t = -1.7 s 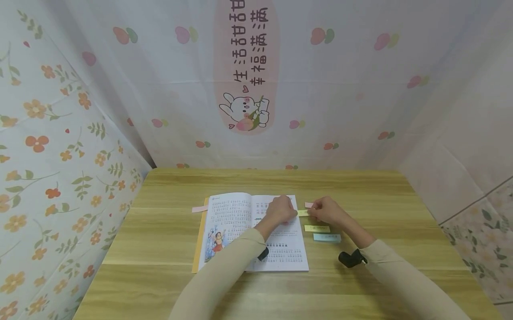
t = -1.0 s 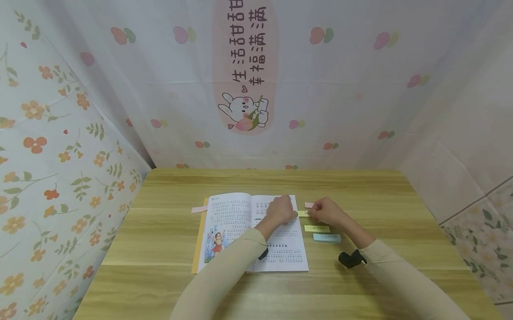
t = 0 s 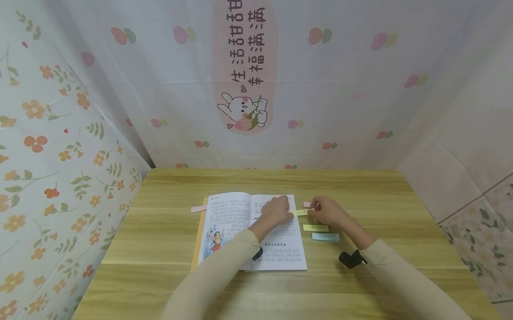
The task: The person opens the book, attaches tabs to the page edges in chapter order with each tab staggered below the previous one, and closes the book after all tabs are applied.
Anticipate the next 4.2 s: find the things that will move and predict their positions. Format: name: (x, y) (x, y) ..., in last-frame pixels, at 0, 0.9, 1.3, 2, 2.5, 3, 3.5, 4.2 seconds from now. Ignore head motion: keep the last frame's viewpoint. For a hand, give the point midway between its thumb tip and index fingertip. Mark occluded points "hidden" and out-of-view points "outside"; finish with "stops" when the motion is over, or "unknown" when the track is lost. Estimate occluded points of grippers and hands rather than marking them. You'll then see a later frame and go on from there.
left hand: (291, 215) (278, 256) (276, 257) (279, 258) (276, 257) (275, 257) stops
right hand: (313, 212) (313, 218) (319, 225) (320, 229) (320, 230) (320, 229) (318, 212) (294, 201)

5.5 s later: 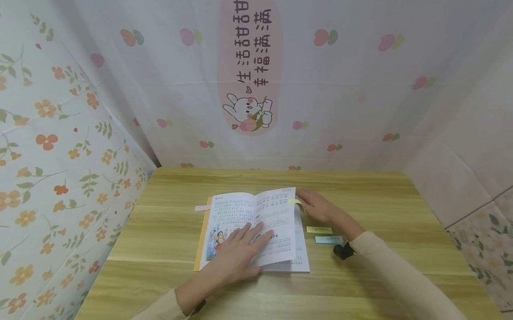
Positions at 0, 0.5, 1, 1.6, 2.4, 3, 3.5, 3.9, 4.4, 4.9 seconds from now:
left hand: (270, 252) (271, 253) (246, 238) (242, 238) unknown
right hand: (295, 195) (294, 193) (295, 190) (288, 207) (288, 207) (288, 206) (287, 206) (288, 205) (289, 200) (283, 207)

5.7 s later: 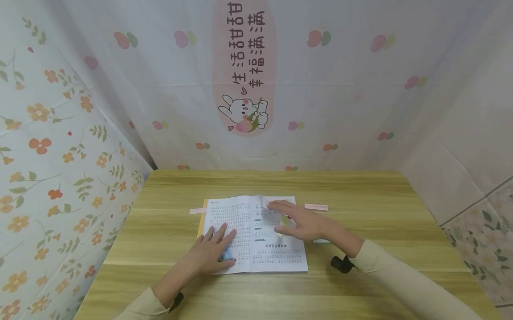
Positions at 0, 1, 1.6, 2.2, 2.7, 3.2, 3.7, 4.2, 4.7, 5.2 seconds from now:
yellow sticky tab: (283, 221) (284, 208) (286, 205) (296, 213) (301, 209) (291, 192) (286, 191) (282, 189) (266, 186) (243, 187)
right hand: (274, 219) (284, 203) (288, 203) (302, 202) (312, 194) (312, 196) (307, 200) (293, 201) (275, 202) (260, 214)

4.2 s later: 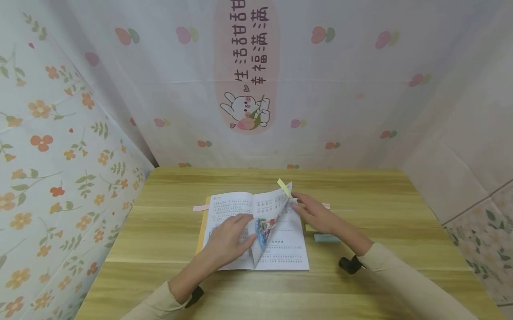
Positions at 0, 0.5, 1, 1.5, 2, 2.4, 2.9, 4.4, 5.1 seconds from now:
yellow sticky tab: (284, 188) (268, 184) (245, 185) (217, 196) (210, 204) (205, 210) (199, 218) stops
left hand: (257, 228) (250, 223) (231, 203) (208, 188) (213, 199) (229, 220) (243, 230) (243, 234) (261, 232)
right hand: (295, 200) (277, 201) (262, 212) (246, 227) (245, 248) (247, 248) (245, 250) (277, 227) (285, 216)

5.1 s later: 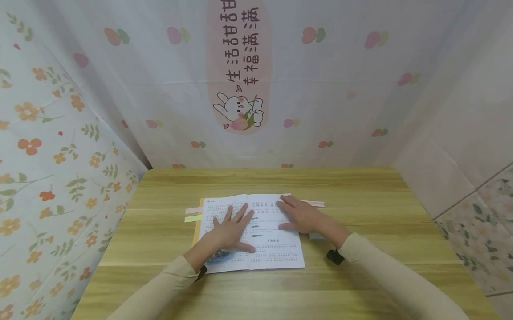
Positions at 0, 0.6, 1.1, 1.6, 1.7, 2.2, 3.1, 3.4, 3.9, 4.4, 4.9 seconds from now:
blue sticky tab pad: (317, 236) (317, 236) (317, 236) (317, 236) (317, 236) (317, 236) (323, 236) (321, 234) (313, 230) (303, 227) (290, 226)
right hand: (280, 215) (281, 216) (305, 212) (323, 225) (325, 227) (332, 237) (332, 240) (331, 239) (323, 233) (313, 230) (299, 229)

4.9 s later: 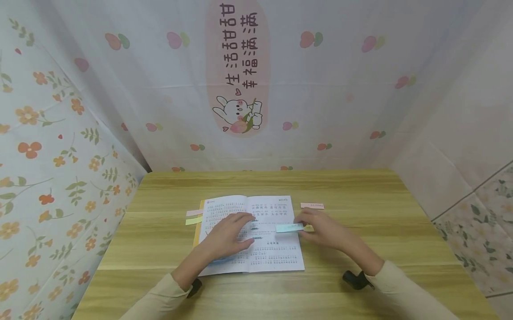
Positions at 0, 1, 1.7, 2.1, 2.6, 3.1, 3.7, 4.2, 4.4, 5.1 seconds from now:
blue sticky tab pad: (289, 228) (270, 227) (269, 229) (266, 230) (268, 231) (265, 233) (271, 234) (285, 237) (292, 237) (317, 248)
blue sticky tab: hidden hidden hidden (271, 228) (271, 230) (275, 222) (294, 212) (303, 209) (305, 207) (309, 205)
left hand: (257, 231) (264, 231) (264, 233) (266, 234) (267, 235) (262, 237) (267, 238) (282, 241) (288, 239) (314, 252)
right hand: (299, 231) (280, 230) (277, 231) (278, 231) (278, 230) (286, 221) (304, 212) (314, 208) (315, 207) (319, 205)

